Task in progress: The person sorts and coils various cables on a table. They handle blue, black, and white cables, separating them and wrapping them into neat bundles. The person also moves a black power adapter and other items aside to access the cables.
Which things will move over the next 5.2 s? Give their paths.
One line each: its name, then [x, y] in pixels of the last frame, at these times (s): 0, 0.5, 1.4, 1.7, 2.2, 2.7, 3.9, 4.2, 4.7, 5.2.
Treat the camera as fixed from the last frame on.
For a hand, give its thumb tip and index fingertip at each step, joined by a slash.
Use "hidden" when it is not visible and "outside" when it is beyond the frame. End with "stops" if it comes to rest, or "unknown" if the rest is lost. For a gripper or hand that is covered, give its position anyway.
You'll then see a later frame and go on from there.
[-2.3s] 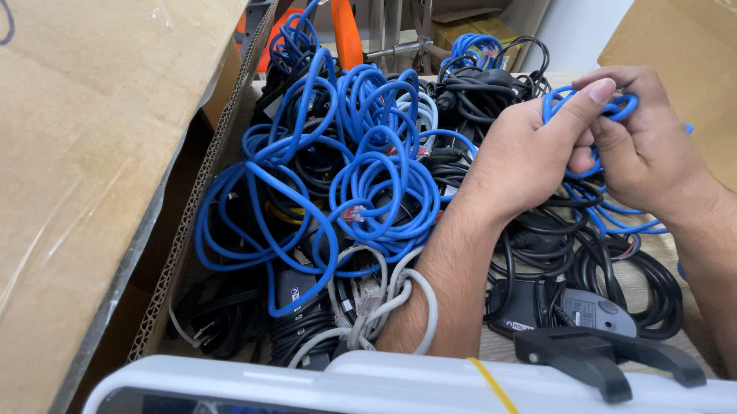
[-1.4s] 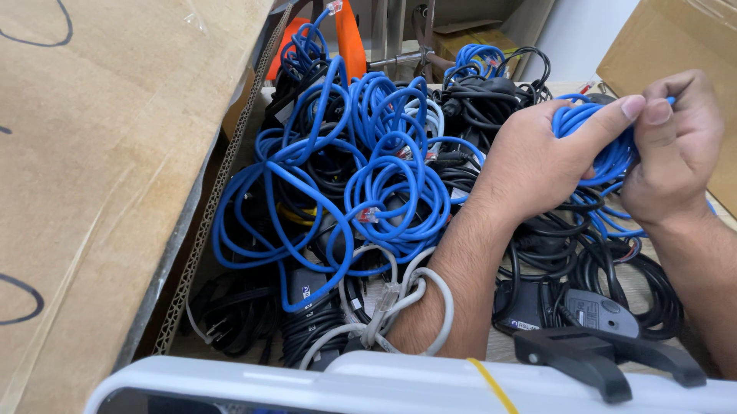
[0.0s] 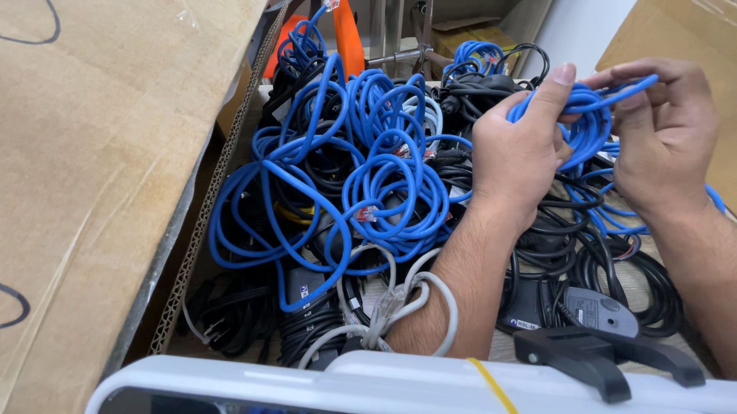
coiled blue ethernet cable: [572, 124] [588, 122] [572, 119] [574, 118] [557, 111] [538, 97] [545, 106] [547, 104] [550, 110] [554, 112]
left hand: [565, 70]/[570, 116] [628, 93]/[606, 104] [584, 84]/[581, 105] [592, 91]/[580, 124] [586, 90]/[564, 109] [585, 76]/[545, 91] [585, 83]/[549, 79] [585, 81]/[547, 74] [590, 91]/[551, 81] [600, 95]/[555, 79]
right hand: [626, 100]/[630, 83] [654, 72]/[649, 68] [658, 81]/[596, 74] [589, 138]/[571, 82] [566, 134]/[603, 93] [625, 118]/[636, 109] [626, 140]/[574, 124] [649, 135]/[597, 125] [573, 141]/[566, 131] [587, 130]/[583, 138]

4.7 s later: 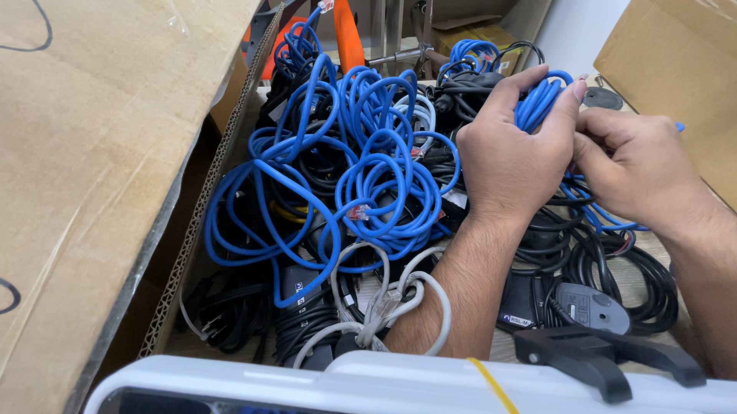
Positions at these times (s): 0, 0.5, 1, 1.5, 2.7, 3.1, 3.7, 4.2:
coiled blue ethernet cable: [542, 106] [546, 107] [546, 112] [568, 134] [549, 117] [565, 115] [558, 138] [553, 133]
left hand: [580, 86]/[543, 76] [590, 89]/[546, 75] [586, 84]/[549, 83] [554, 110]/[555, 109] [581, 84]/[549, 108] [596, 104]/[562, 112] [584, 110]/[575, 153] [558, 106]/[573, 124]
right hand: [566, 137]/[560, 127] [579, 125]/[576, 134] [602, 122]/[601, 116] [602, 118]/[613, 112] [570, 125]/[581, 70] [584, 123]/[577, 86] [592, 127]/[582, 115] [588, 126]/[578, 122]

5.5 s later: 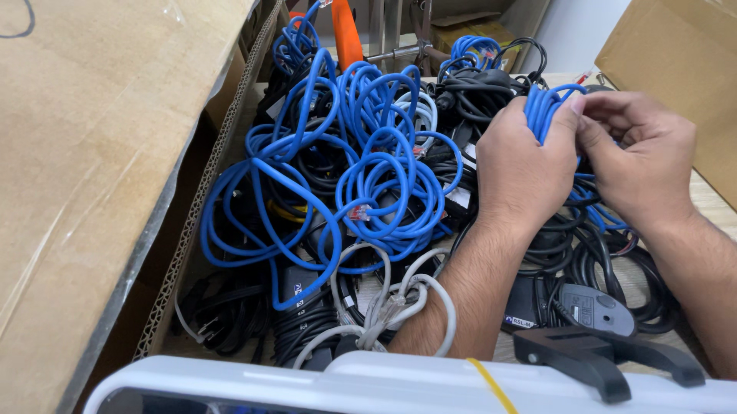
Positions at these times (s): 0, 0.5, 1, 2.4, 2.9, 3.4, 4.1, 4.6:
coiled blue ethernet cable: [550, 116] [561, 116] [566, 119] [558, 111] [550, 106] [557, 111] [561, 111] [566, 105]
left hand: [577, 99]/[552, 120] [594, 121]/[565, 110] [589, 131]/[555, 110] [583, 120]/[557, 116] [569, 107]/[547, 113] [575, 115]/[553, 117] [579, 115]/[549, 91] [572, 114]/[556, 83]
right hand: [574, 117]/[580, 106] [588, 116]/[622, 94] [594, 111]/[628, 101] [592, 105]/[627, 92] [581, 106]/[586, 88] [579, 112]/[594, 81] [586, 102]/[593, 84] [592, 100]/[597, 85]

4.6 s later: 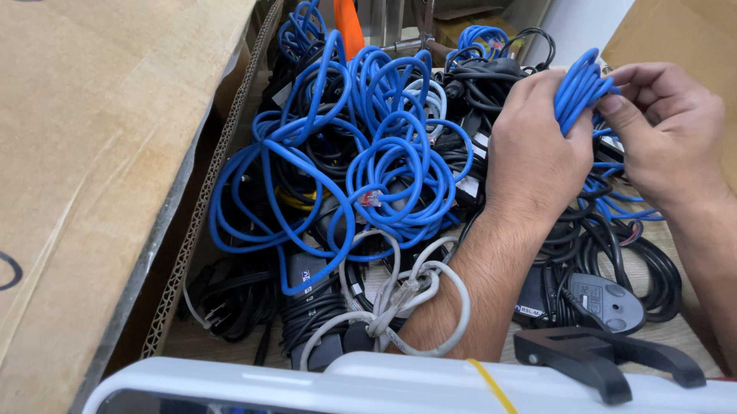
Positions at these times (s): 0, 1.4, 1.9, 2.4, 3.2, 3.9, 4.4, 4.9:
coiled blue ethernet cable: [579, 98] [577, 108] [575, 107] [576, 109] [570, 95] [566, 97] [570, 104] [578, 113]
left hand: [586, 107]/[571, 75] [573, 127]/[565, 93] [577, 123]/[563, 97] [581, 123]/[563, 97] [604, 91]/[594, 108] [592, 111]/[566, 99] [612, 100]/[575, 106] [585, 88]/[575, 111]
right hand: [606, 93]/[611, 77] [590, 115]/[597, 91] [599, 115]/[599, 104] [593, 116]/[601, 105] [604, 106]/[613, 78] [591, 114]/[590, 85] [592, 109]/[589, 88] [602, 117]/[593, 99]

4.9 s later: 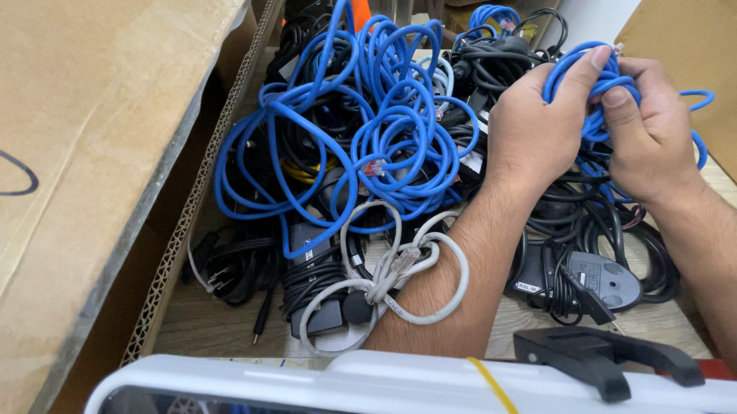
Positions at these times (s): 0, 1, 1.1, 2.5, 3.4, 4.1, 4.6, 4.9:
left hand: [597, 61]/[585, 89] [619, 78]/[595, 84] [612, 81]/[587, 89] [572, 61]/[578, 71] [602, 49]/[587, 61] [567, 40]/[597, 73] [561, 52]/[578, 75] [586, 55]/[577, 91]
right hand: [613, 93]/[605, 76] [639, 77]/[631, 65] [630, 77]/[621, 67] [617, 84]/[615, 39] [610, 94]/[647, 27] [602, 97]/[623, 34] [606, 96]/[614, 38] [598, 108]/[602, 39]

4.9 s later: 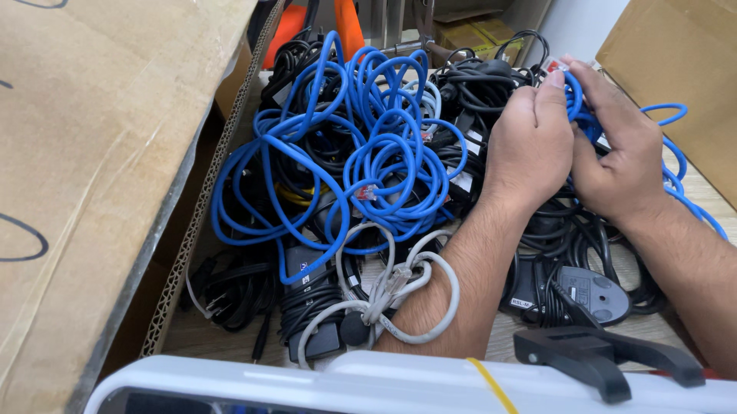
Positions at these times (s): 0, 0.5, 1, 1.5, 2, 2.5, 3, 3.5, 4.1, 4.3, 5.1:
coiled blue ethernet cable: [572, 106] [570, 114] [572, 125] [571, 129] [567, 120] [578, 137] [581, 138] [585, 143] [576, 140] [579, 142] [559, 141]
left hand: [560, 76]/[556, 108] [604, 91]/[575, 113] [614, 110]/[586, 117] [593, 123]/[560, 102] [592, 97]/[557, 85] [581, 107]/[561, 95] [566, 101]/[557, 72] [580, 104]/[563, 101] [586, 106]/[553, 95] [582, 109]/[553, 94] [545, 139]/[534, 113]
right hand: [574, 126]/[573, 62] [584, 120]/[583, 72] [578, 128]/[567, 91] [584, 125]/[569, 95] [585, 115]/[565, 93] [579, 121]/[564, 118] [602, 112]/[560, 108] [601, 108]/[561, 113] [597, 104]/[560, 120] [595, 106]/[562, 115] [558, 120]/[545, 102]

